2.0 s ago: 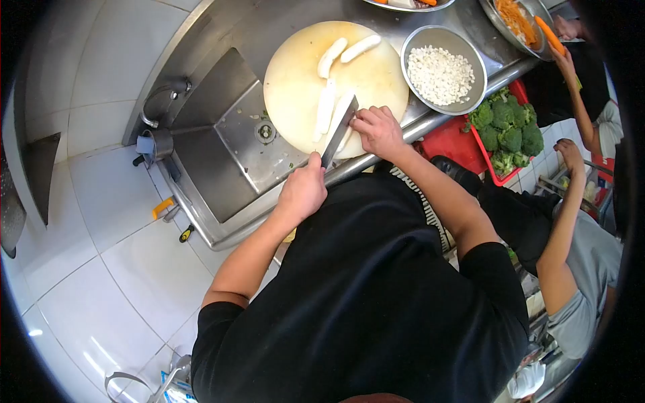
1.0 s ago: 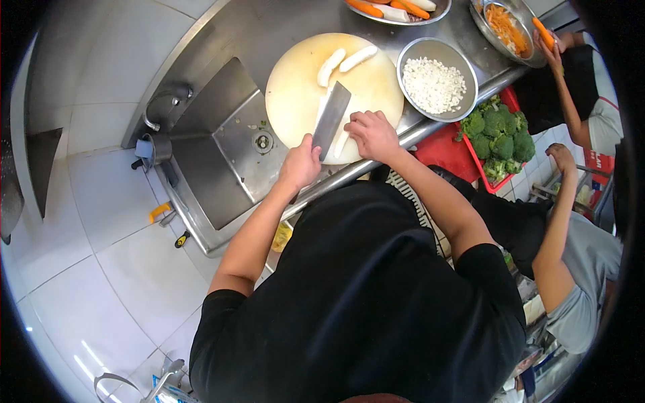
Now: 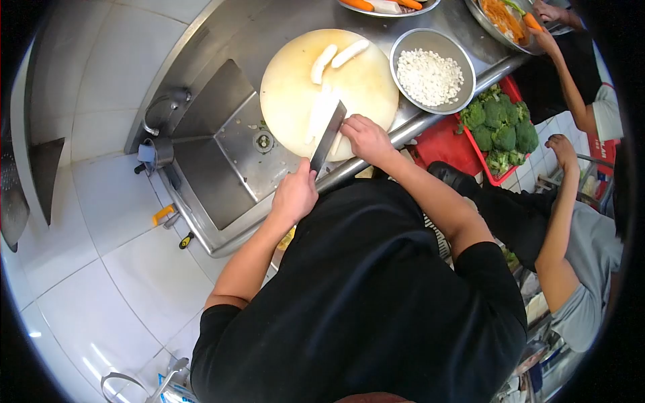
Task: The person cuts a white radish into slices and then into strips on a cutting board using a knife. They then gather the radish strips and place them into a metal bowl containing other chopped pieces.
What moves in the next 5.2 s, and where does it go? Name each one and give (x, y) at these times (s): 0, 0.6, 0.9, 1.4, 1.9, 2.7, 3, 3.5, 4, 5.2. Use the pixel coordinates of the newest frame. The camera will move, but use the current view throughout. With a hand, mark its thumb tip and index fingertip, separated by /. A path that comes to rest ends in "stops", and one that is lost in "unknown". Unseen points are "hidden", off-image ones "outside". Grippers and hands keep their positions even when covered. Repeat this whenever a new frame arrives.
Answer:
steel cleaver: (328, 138) (338, 121) (338, 113) (332, 137) (307, 109) (289, 115) (271, 122) (258, 137) (326, 146) (321, 148)
white radish slice: (336, 144) (336, 141) (334, 140) (334, 140) (329, 139) (321, 154) (321, 154) (321, 154) hidden hidden
white radish slice: hidden hidden hidden hidden hidden hidden (309, 129) (316, 119) (333, 123) (341, 139)
left hand: (313, 172)/(306, 169) (324, 155)/(317, 152) (324, 146)/(317, 142) (317, 169)/(310, 160) (298, 140)/(291, 139) (272, 159)/(263, 144) (266, 170)/(255, 158) (253, 171)/(250, 171) (309, 167)/(307, 161) (308, 180)/(303, 174)
right hand: (351, 136)/(344, 131) (351, 135)/(343, 130) (351, 134)/(344, 130) (351, 134)/(344, 130) (348, 131)/(338, 118) (324, 145)/(318, 147) (323, 124)/(314, 121) (329, 115)/(320, 111) (348, 123)/(341, 118) (354, 132)/(346, 118)

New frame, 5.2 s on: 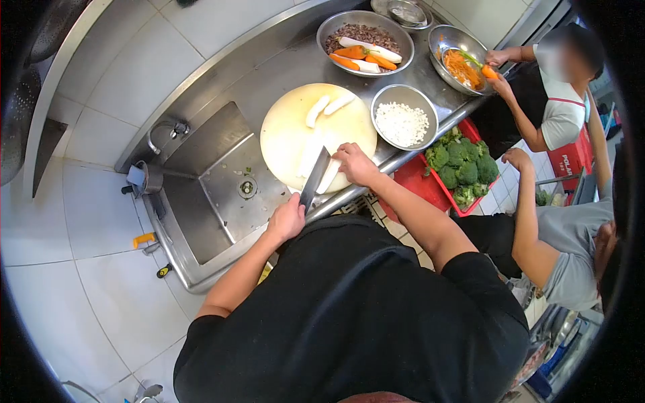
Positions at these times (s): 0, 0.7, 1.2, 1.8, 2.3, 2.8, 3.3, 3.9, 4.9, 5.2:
steel cleaver: (314, 178) (321, 170) (325, 161) (325, 161) (321, 175) (323, 175) (325, 173) (327, 166) stops
left hand: (301, 206)/(297, 202) (309, 199)/(304, 195) (311, 189)/(306, 185) (312, 189)/(306, 184) (306, 202)/(301, 198) (309, 203)/(304, 199) (310, 202)/(304, 197) (313, 193)/(307, 189) stops
right hand: (341, 168)/(335, 156) (337, 174)/(334, 168) (338, 166)/(337, 162) (335, 173)/(333, 169) stops

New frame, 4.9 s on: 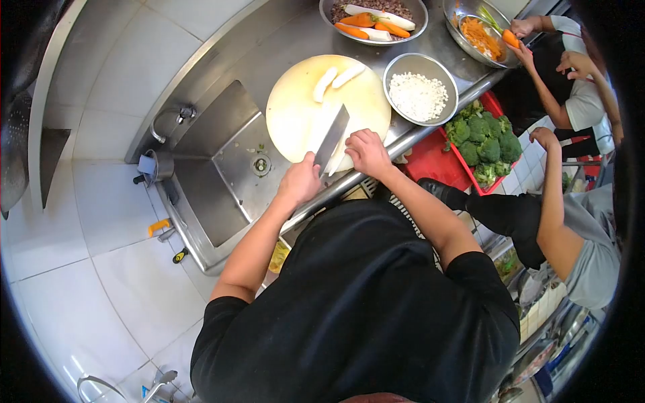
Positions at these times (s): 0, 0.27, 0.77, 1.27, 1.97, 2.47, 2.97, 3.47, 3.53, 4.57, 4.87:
steel cleaver: (332, 139) (331, 141) (330, 158) (336, 152) (304, 112) (274, 136) (275, 129) (335, 154) (331, 150) (326, 144) (323, 151)
white radish slice: (338, 159) (337, 158) (339, 160) (341, 159) (328, 144) (324, 149) (324, 149) hidden hidden hidden hidden
white radish slice: hidden hidden hidden hidden hidden (306, 137) (308, 138) (340, 120) (337, 135) (343, 147) (337, 153)
left hand: (317, 166)/(311, 163) (318, 170)/(311, 167) (313, 185)/(306, 182) (318, 182)/(312, 179) (296, 144)/(288, 146) (272, 166)/(268, 165) (273, 161)/(267, 156) (320, 173)/(317, 170) (319, 171)/(316, 171) (313, 170)/(308, 166) (310, 177)/(306, 171)
right hand: (349, 151)/(348, 144) (349, 150)/(348, 145) (349, 150)/(348, 148) (349, 150)/(348, 147) (341, 125)/(334, 121) (331, 125)/(319, 122) (328, 130)/(323, 129) (354, 119)/(349, 111) (352, 132)/(348, 124) (353, 155)/(348, 128) (350, 146)/(342, 135)

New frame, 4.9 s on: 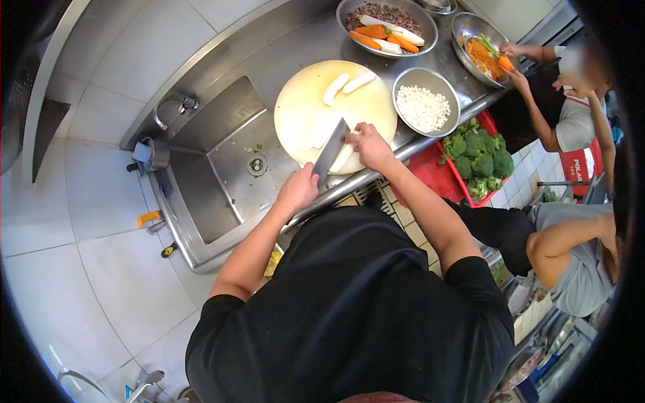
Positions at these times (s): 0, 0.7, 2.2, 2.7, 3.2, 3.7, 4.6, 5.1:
steel cleaver: (331, 152) (341, 144) (345, 148) (345, 138) (353, 157) (331, 152) (339, 141) (339, 141)
white radish slice: hidden hidden hidden hidden (318, 138) (333, 137) (351, 149) (350, 152)
left hand: (315, 176)/(311, 171) (324, 172)/(317, 169) (328, 175)/(321, 171) (330, 164)/(323, 162) (340, 175)/(334, 172) (321, 164)/(315, 159) stops
right hand: (356, 150)/(349, 139) (355, 150)/(352, 145) (361, 145)/(358, 143) (363, 125)/(361, 121) (326, 131)/(318, 132) (342, 135)/(339, 128) (367, 146)/(353, 132) (370, 142)/(356, 138)

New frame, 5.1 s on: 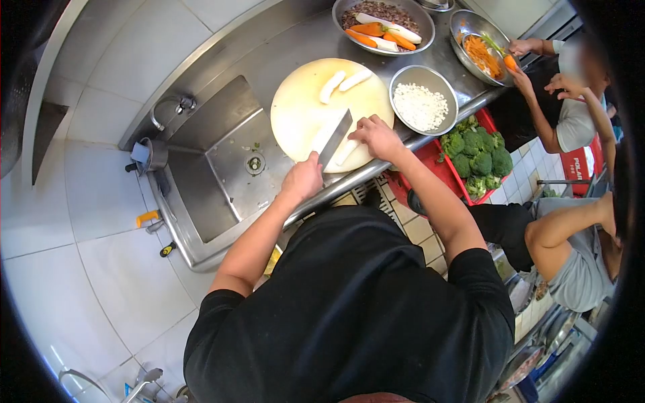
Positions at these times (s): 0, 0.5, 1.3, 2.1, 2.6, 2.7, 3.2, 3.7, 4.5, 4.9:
steel cleaver: (335, 140) (336, 148) (347, 138) (351, 135) (341, 154) (348, 143) (351, 144) (347, 148) (332, 101) (319, 146)
bunch of white radish strips: hidden hidden hidden hidden hidden hidden hidden hidden (332, 145) (311, 133)
left hand: (320, 167)/(314, 159) (318, 175)/(312, 170) (329, 167)/(323, 163) (335, 162)/(326, 159) (325, 181)/(318, 177) (332, 170)/(325, 167) (334, 172)/(327, 168) (332, 176)/(324, 171) (320, 133)/(315, 129) (295, 181)/(287, 171)
right hand: (366, 141)/(352, 137) (364, 144)/(356, 136) (355, 149)/(353, 143) (359, 148)/(356, 144) (360, 147)/(358, 143) (360, 148)/(358, 145) (362, 148)/(358, 143) (363, 148)/(359, 145) (351, 147)/(352, 143) (345, 118)/(349, 98)

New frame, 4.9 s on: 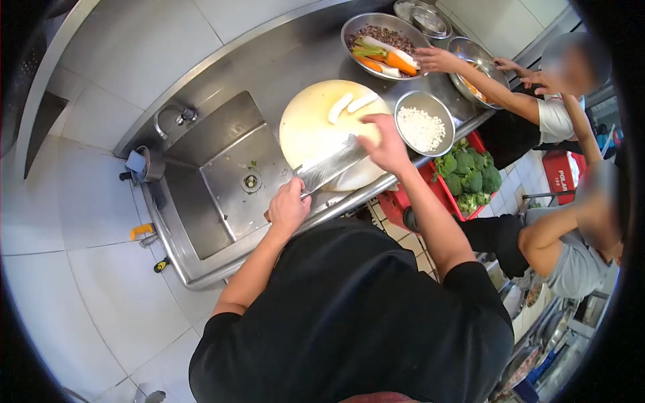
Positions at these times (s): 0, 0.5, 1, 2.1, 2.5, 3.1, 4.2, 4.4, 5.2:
steel cleaver: (331, 164) (328, 192) (293, 174) (317, 152) (294, 150) (309, 150) (298, 145) (312, 156) (318, 147)
bunch of white radish strips: (328, 151) (334, 159) (337, 167) (343, 159) (335, 160) (333, 161) (333, 149) (329, 149) (332, 154)
left hand: (306, 198)/(300, 188) (293, 206)/(289, 200) (262, 198)/(255, 196) (300, 171)/(294, 165) (271, 182)/(263, 174) (304, 185)/(298, 176) (292, 182)/(286, 177) (300, 187)/(295, 184) (303, 180)/(299, 177)
right hand: (360, 138)/(365, 120) (346, 148)/(342, 140) (345, 169)/(333, 155) (327, 146)/(327, 124) (355, 135)/(355, 129) (337, 165)/(352, 142) (332, 162)/(341, 139) (326, 165)/(337, 140) (335, 168)/(338, 153)

